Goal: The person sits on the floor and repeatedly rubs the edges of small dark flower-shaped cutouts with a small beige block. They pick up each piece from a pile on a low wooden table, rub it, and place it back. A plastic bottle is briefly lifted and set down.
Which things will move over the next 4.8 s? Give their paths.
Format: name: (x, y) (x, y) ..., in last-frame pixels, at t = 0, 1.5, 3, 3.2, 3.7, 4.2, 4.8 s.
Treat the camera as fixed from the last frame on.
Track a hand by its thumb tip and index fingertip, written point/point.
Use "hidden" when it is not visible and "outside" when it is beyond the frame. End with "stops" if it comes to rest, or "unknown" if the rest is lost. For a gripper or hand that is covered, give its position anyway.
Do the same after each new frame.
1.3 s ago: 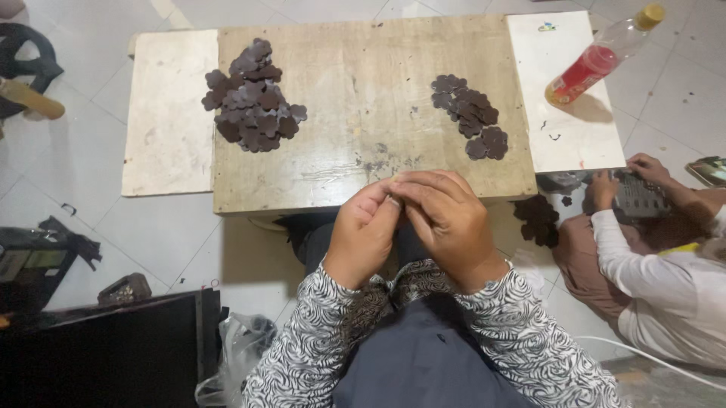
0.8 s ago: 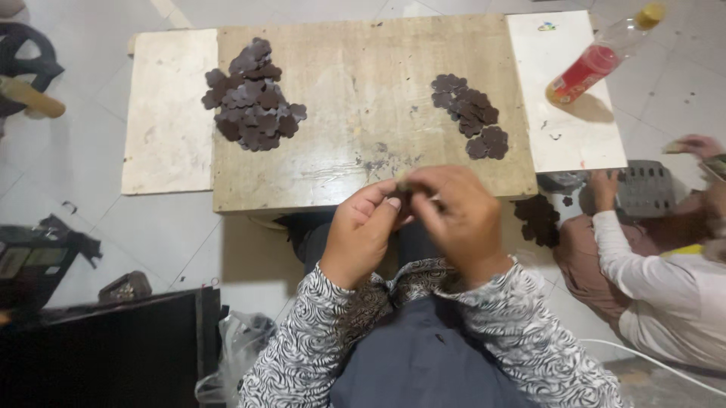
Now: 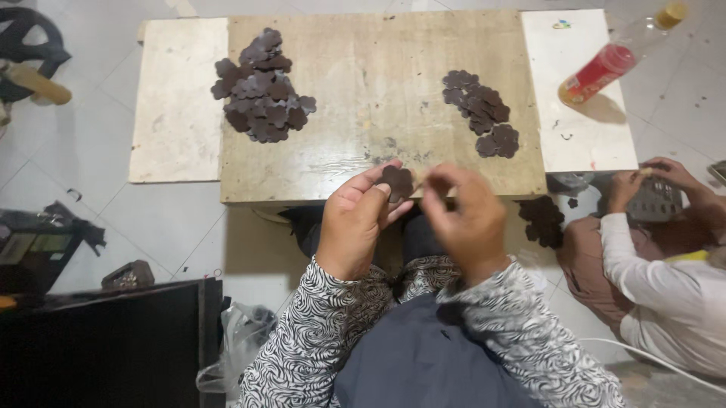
small beige block: (417, 181) (414, 173) (433, 164) (406, 189) (409, 202) (421, 176) (391, 185)
dark flower-shaped cutout: (395, 182) (404, 191) (403, 192) (400, 184) (400, 197) (398, 187) (395, 188)
left hand: (383, 185)/(399, 164) (399, 193)/(412, 170) (393, 198)/(406, 176) (391, 189)/(407, 169) (397, 206)/(381, 155) (393, 194)/(407, 180) (400, 202)/(417, 178)
right hand: (427, 186)/(435, 171) (424, 189)/(437, 169) (441, 172)/(459, 155) (417, 203)/(423, 194) (423, 205)/(419, 191) (437, 183)/(440, 169) (409, 200)/(407, 185)

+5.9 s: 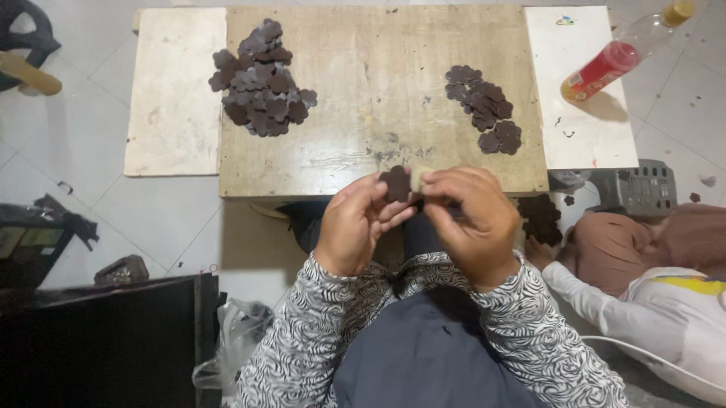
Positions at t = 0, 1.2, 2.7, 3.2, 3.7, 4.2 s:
small beige block: (419, 179) (490, 161) (505, 158) (485, 160) (408, 175) (394, 176)
dark flower-shaped cutout: (396, 184) (327, 160) hidden hidden hidden hidden
dark flower-shaped cutout: hidden hidden (479, 141) (426, 152) hidden hidden
left hand: (373, 185)/(398, 178) (319, 153)/(322, 156) (483, 154)/(478, 129) (428, 156)/(425, 154) (403, 182)/(418, 167) (403, 195)/(422, 174)
right hand: (429, 197)/(432, 184) (497, 148)/(501, 142) (519, 143)/(527, 137) (497, 151)/(501, 146) (419, 187)/(422, 165) (408, 193)/(402, 179)

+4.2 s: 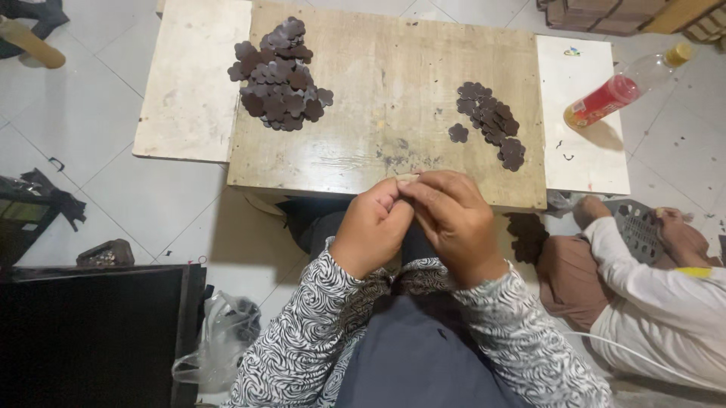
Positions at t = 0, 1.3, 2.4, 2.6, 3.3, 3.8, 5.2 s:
small beige block: (406, 179) (416, 192) (451, 188) (430, 200) (455, 183) (434, 195) (432, 199)
left hand: (411, 199)/(431, 181) (420, 209)/(440, 209) (404, 204)/(419, 201) (420, 196)/(434, 197) (411, 204)/(429, 198) (409, 202)/(427, 197) (414, 208)/(428, 205)
right hand: (417, 197)/(413, 182) (423, 212)/(418, 199) (455, 207)/(458, 190) (431, 225)/(436, 206) (464, 200)/(464, 182) (450, 212)/(449, 196) (434, 204)/(435, 185)

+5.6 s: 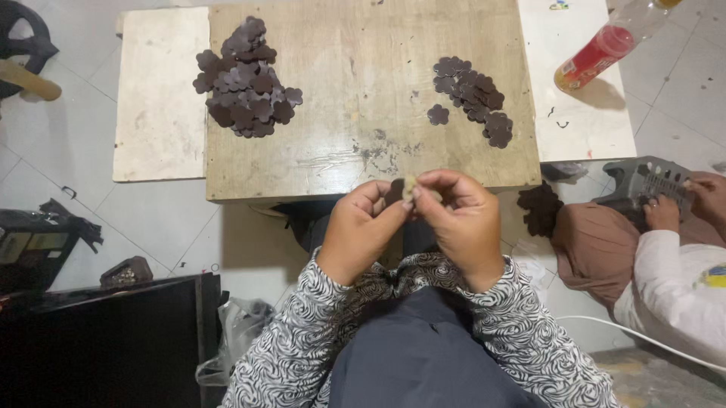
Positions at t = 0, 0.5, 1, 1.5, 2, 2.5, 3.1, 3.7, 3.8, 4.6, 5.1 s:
small beige block: (411, 188) (432, 172) (418, 175) (427, 174) (437, 173) (420, 188) (417, 193) (396, 190) (406, 193) (443, 176) (441, 183)
dark flower-shaped cutout: (395, 192) (389, 183) (406, 199) (403, 191) (405, 195) (398, 190) (406, 196) (403, 200) (402, 201) (413, 202) (409, 194)
left hand: (407, 203)/(411, 197) (386, 192)/(377, 187) (403, 208)/(411, 189) (401, 204)/(406, 179) (389, 204)/(409, 182) (385, 188)/(405, 170) (407, 210)/(406, 175) (404, 204)/(419, 196) (404, 207)/(417, 194) (400, 207)/(417, 195) (394, 201)/(409, 190)
right hand: (420, 192)/(419, 180) (439, 181)/(441, 160) (428, 182)/(427, 166) (442, 181)/(444, 171) (451, 183)/(454, 169) (438, 199)/(436, 186) (427, 196)/(428, 185) (414, 205)/(407, 191) (418, 191)/(414, 180) (454, 185)/(447, 172) (454, 182)/(449, 169)

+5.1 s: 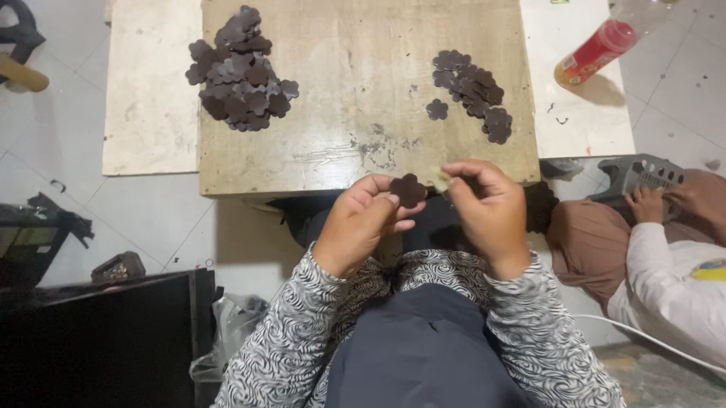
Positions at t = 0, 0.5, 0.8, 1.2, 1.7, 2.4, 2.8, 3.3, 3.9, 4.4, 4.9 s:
small beige block: (439, 179) (397, 190) (421, 176) (420, 183) (417, 179) (404, 177) (413, 181) (404, 186) (388, 186) stops
dark flower-shaped cutout: (407, 190) (389, 180) (395, 187) (406, 197) (396, 186) (391, 187) (387, 183) (391, 183) (368, 195) (365, 197) (371, 191)
left hand: (392, 197)/(407, 186) (380, 185)/(405, 161) (390, 187)/(410, 167) (396, 199)/(413, 181) (392, 192)/(407, 162) (386, 190)/(399, 166) (378, 186)/(392, 164) (394, 193)/(404, 176) (376, 200)/(389, 183) (368, 202)/(382, 187) (390, 205)/(405, 196)
right hand: (453, 178)/(448, 165) (409, 212)/(407, 193) (433, 188)/(434, 166) (430, 187)/(424, 172) (431, 187)/(429, 173) (415, 186)/(413, 175) (424, 181)/(425, 172) (411, 188)/(411, 177) (394, 204)/(392, 189) (382, 205)/(381, 186) (400, 202)/(396, 188)

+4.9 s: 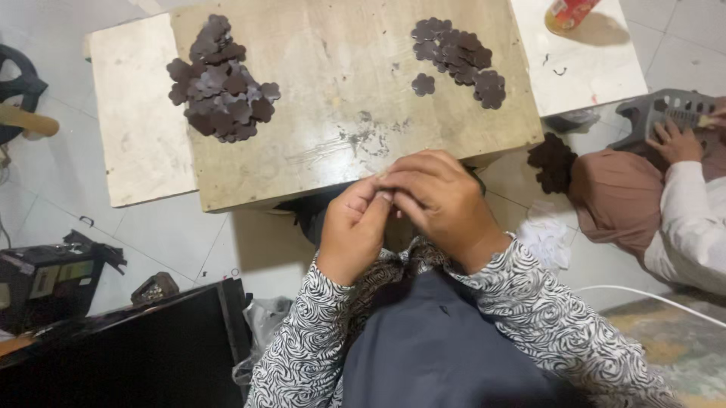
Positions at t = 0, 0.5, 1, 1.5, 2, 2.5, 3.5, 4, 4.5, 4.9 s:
small beige block: (387, 172) (389, 171) (565, 51) outside outside outside outside outside outside hidden
dark flower-shaped cutout: (368, 181) (373, 175) (338, 136) (341, 134) (342, 135) (344, 136) (339, 131) stops
plastic bottle with red label and yellow cap: (573, 9) (573, 9) (573, 9) (573, 9) outside outside outside outside outside outside
left hand: (389, 192)/(404, 180) (363, 182)/(377, 163) (331, 139)/(338, 127) (334, 138)/(341, 127) (336, 139)/(344, 129) (339, 138)/(345, 127) (334, 129)/(339, 116) stops
right hand: (397, 188)/(390, 175) (405, 186)/(401, 171) (602, 55)/(585, 40) outside outside outside outside outside outside outside

